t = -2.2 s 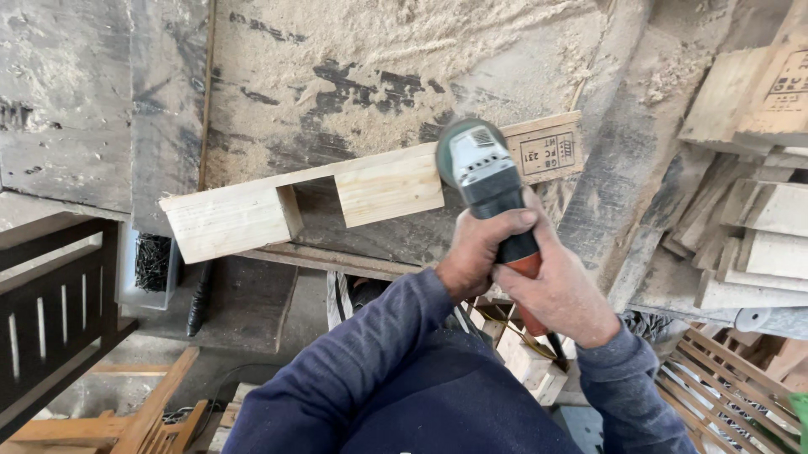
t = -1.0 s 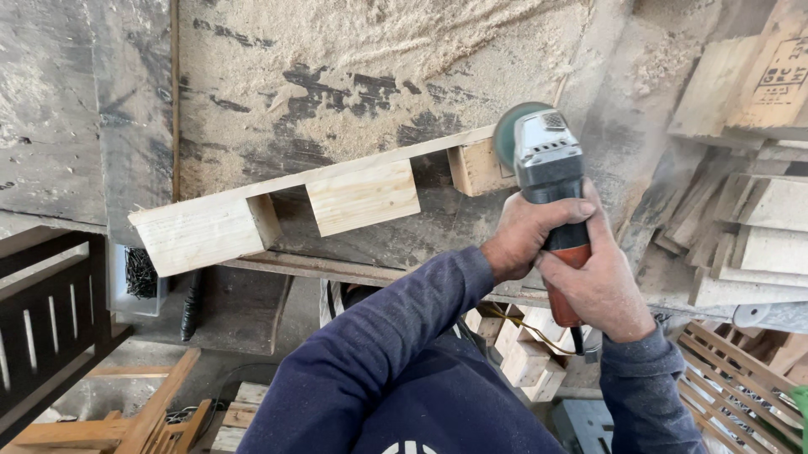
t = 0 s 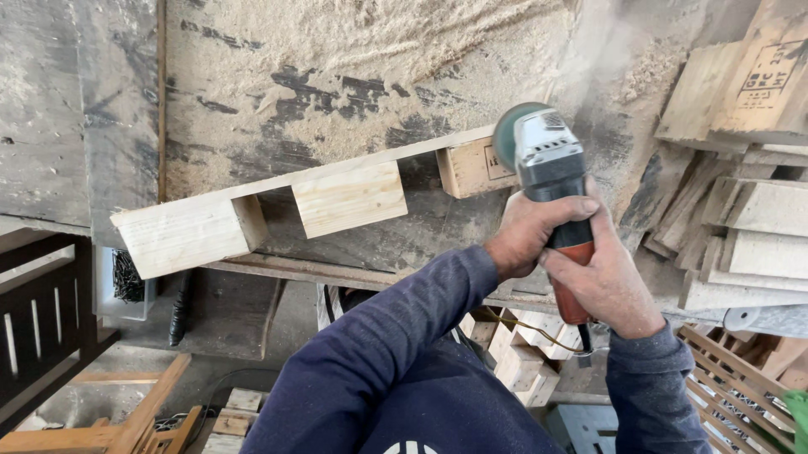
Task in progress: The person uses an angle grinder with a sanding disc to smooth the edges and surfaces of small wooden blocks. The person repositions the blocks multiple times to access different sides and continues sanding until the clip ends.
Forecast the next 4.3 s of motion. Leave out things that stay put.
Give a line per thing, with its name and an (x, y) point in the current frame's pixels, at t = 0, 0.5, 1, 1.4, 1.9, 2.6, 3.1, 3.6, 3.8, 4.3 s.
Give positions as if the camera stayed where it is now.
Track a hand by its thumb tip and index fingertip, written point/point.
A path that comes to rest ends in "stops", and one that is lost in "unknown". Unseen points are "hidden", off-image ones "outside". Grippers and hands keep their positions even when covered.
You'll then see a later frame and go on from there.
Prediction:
angle grinder with sanding disc: (557, 198) (515, 226) (441, 271) (439, 280) (414, 279) (464, 263) (492, 221) (486, 198) (496, 231) (514, 217)
left hand: (585, 204)/(586, 192) (543, 243)/(540, 228) (473, 275)/(474, 257) (470, 280)/(472, 261) (441, 295)/(442, 277) (493, 282)/(491, 266) (519, 235)/(521, 228) (517, 215)/(517, 211) (530, 234)/(527, 220) (547, 232)/(544, 221)
right hand: (546, 255)/(586, 179) (505, 294)/(528, 224) (444, 334)/(464, 248) (441, 340)/(461, 254) (423, 352)/(436, 274) (463, 331)/(492, 253) (491, 291)/(515, 223) (492, 272)/(509, 216) (495, 288)/(522, 214) (512, 286)/(539, 209)

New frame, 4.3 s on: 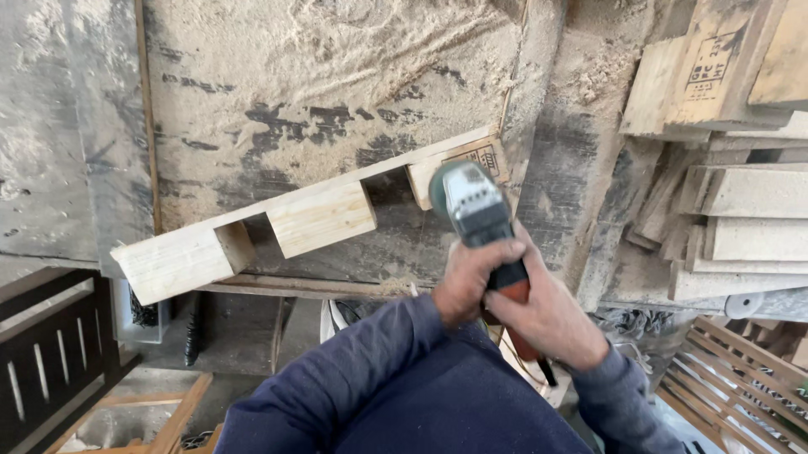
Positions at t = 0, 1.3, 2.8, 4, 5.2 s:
angle grinder with sanding disc: (489, 233) (515, 252) (533, 234) (481, 235) (563, 222)
left hand: (518, 247)/(518, 235) (545, 265)/(541, 251) (561, 247)/(560, 234) (511, 243)/(511, 229) (592, 241)/(592, 230)
right hand: (490, 300)/(513, 224) (522, 315)/(546, 234) (531, 295)/(567, 217) (490, 297)/(512, 215) (552, 282)/(591, 218)

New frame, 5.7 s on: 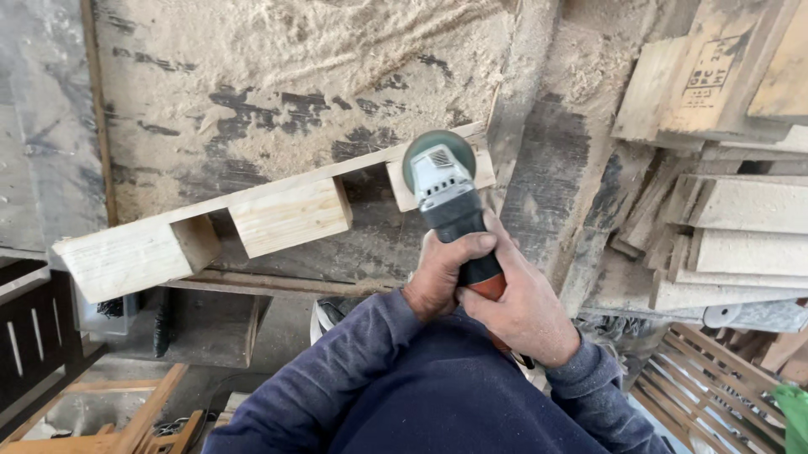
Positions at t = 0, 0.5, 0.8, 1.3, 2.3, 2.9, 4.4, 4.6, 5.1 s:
angle grinder with sanding disc: (457, 224) (466, 217) (488, 214) (521, 205) (466, 202) (518, 194) (508, 212) (521, 217) (514, 223)
left hand: (490, 238)/(493, 224) (498, 233)/(498, 218) (518, 226)/(517, 213) (549, 218)/(549, 208) (497, 211)/(499, 201) (548, 208)/(547, 199) (539, 229)/(538, 217) (552, 229)/(553, 219) (545, 236)/(542, 225)
right hand: (465, 296)/(495, 211) (470, 289)/(501, 204) (487, 279)/(527, 196) (515, 265)/(558, 189) (470, 271)/(498, 184) (515, 256)/(558, 179) (503, 277)/(544, 201) (515, 274)/(556, 198) (510, 288)/(542, 217)

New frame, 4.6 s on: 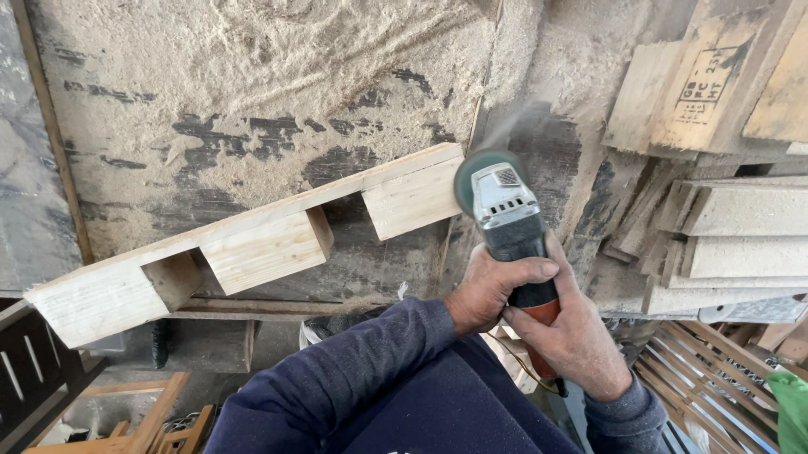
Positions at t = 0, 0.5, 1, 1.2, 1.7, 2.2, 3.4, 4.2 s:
angle grinder with sanding disc: (518, 246) (510, 254) (495, 246) (490, 279) (466, 270) (468, 260) (455, 319) (508, 304)
left hand: (550, 263)/(551, 247) (542, 272)/(539, 255) (528, 270)/(528, 255) (525, 290)/(525, 272) (498, 289)/(499, 270) (500, 280)/(502, 258) (485, 337)/(489, 317) (536, 331)/(541, 313)
right hand: (512, 308)/(554, 224) (507, 324)/(540, 244) (496, 321)/(523, 247) (489, 342)/(524, 254) (471, 343)/(500, 248) (475, 336)/(506, 235) (458, 393)/(482, 300) (494, 365)/(532, 300)

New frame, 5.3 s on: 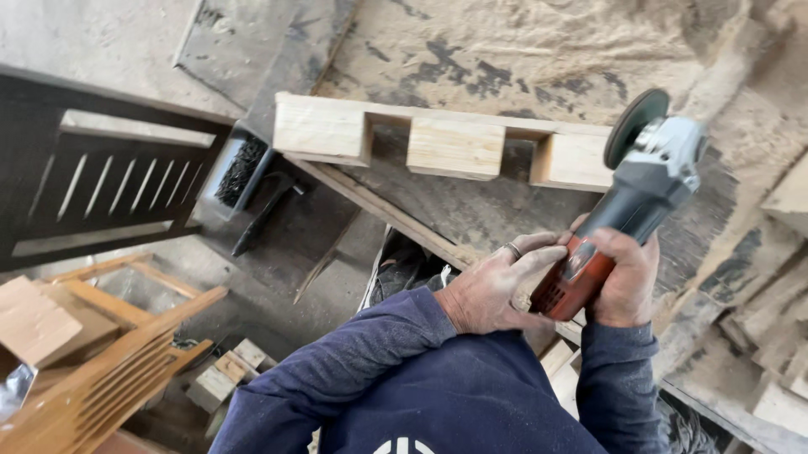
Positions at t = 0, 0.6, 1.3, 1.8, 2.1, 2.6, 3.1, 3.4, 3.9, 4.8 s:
angle grinder with sanding disc: (631, 208) (580, 179) (568, 213) (567, 247) (568, 240) (575, 228) (578, 220) (573, 224) (575, 231) (587, 272)
wooden plank with three blocks: (452, 143) (452, 143) (452, 143) (428, 90) (426, 95) outside (443, 130) (447, 130) (463, 76) (417, 149)
left hand: (552, 329)/(562, 244) (482, 290)/(504, 236) (459, 220)/(479, 158) (472, 76)/(475, 25) (452, 149)/(487, 68) outside (414, 156)/(393, 146) (422, 179)/(390, 149) (462, 117)/(473, 42) (414, 171)/(443, 110)
right hand: (601, 238)/(604, 211) (562, 205)/(551, 190) (535, 223)/(530, 212) (536, 248)/(541, 237) (537, 242)/(548, 233) (541, 235)/(544, 225) (542, 228)/(556, 215) (541, 226)/(550, 215) (540, 236)/(555, 223) (551, 267)/(572, 256)

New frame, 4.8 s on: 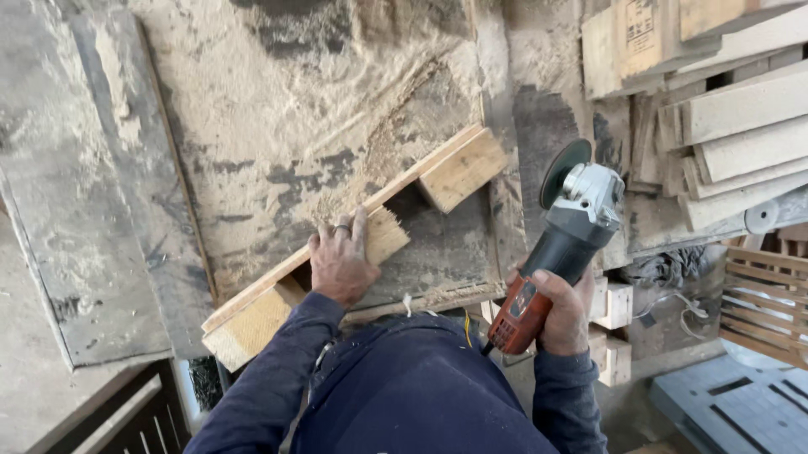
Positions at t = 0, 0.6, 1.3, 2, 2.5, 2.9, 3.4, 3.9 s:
angle grinder with sanding disc: (564, 250) (549, 233) (587, 232) (480, 241) (350, 317) (283, 282) (295, 336) (279, 382)
wooden plank with three blocks: (361, 242) (363, 216) (343, 231) (352, 227) stops
left hand: (371, 258)/(355, 198) (395, 234)/(364, 176) (427, 189)/(411, 140) (479, 266)/(477, 242) (377, 353)/(338, 306) (363, 370)/(316, 352) (306, 374)/(298, 335) (291, 383)/(300, 361)
right hand: (540, 268)/(542, 242) (533, 262)/(537, 233) (575, 261)/(570, 231) (484, 274)/(469, 234) (363, 350)/(350, 290) (292, 323)/(294, 282) (321, 385)/(303, 313) (314, 433)/(281, 356)

